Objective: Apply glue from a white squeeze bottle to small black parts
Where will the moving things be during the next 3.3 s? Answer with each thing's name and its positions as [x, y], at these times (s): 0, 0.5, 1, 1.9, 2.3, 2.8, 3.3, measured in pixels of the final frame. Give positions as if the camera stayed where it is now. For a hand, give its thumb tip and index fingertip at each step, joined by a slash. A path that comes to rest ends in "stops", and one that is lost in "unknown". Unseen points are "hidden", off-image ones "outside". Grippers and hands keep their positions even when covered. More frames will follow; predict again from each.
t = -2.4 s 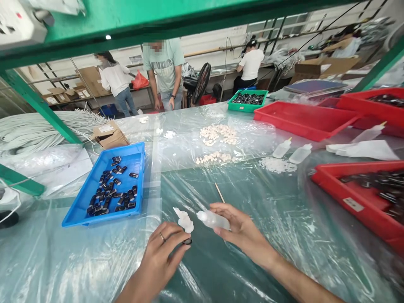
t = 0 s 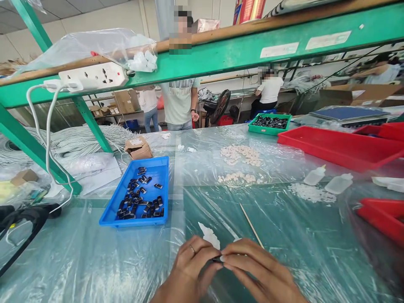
small black plastic part: [217, 259] [218, 266] [214, 259] [209, 248] [210, 252] [214, 250] [212, 248]
left hand: [218, 264]/[226, 262] [221, 271]/[226, 281] [223, 268]/[223, 279] [213, 251]/[212, 240] [214, 253]/[216, 247] [217, 256]/[216, 240] [215, 252]/[215, 244]
right hand: [230, 265]/[223, 264] [225, 275]/[225, 278] [230, 282]/[228, 284] [278, 199]/[274, 196] [272, 202]/[267, 199] [263, 205]/[261, 203] [255, 221]/[248, 220]

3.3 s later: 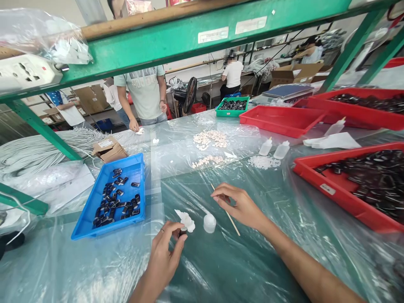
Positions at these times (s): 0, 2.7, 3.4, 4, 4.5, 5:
small black plastic part: [182, 232] [173, 231] [170, 229] [176, 241] [168, 244] [160, 247]
left hand: [185, 235]/[185, 228] [177, 232]/[179, 231] [174, 232]/[177, 230] [177, 240]/[183, 238] [180, 247]/[190, 245] [170, 242]/[166, 248]

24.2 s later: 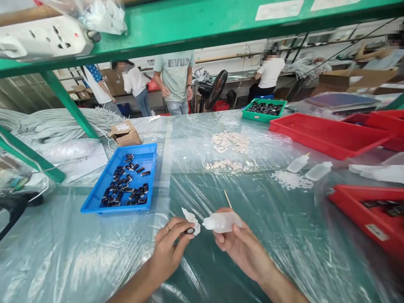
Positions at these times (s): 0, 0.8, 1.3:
white squeeze glue bottle: [222, 222] [229, 240] [230, 243]
small black plastic part: [189, 231] [197, 236] [197, 237]
left hand: [191, 233]/[195, 226] [196, 240]/[199, 230] [197, 240]/[201, 232]
right hand: [232, 226]/[219, 215] [225, 248]/[225, 228] [226, 256]/[226, 232]

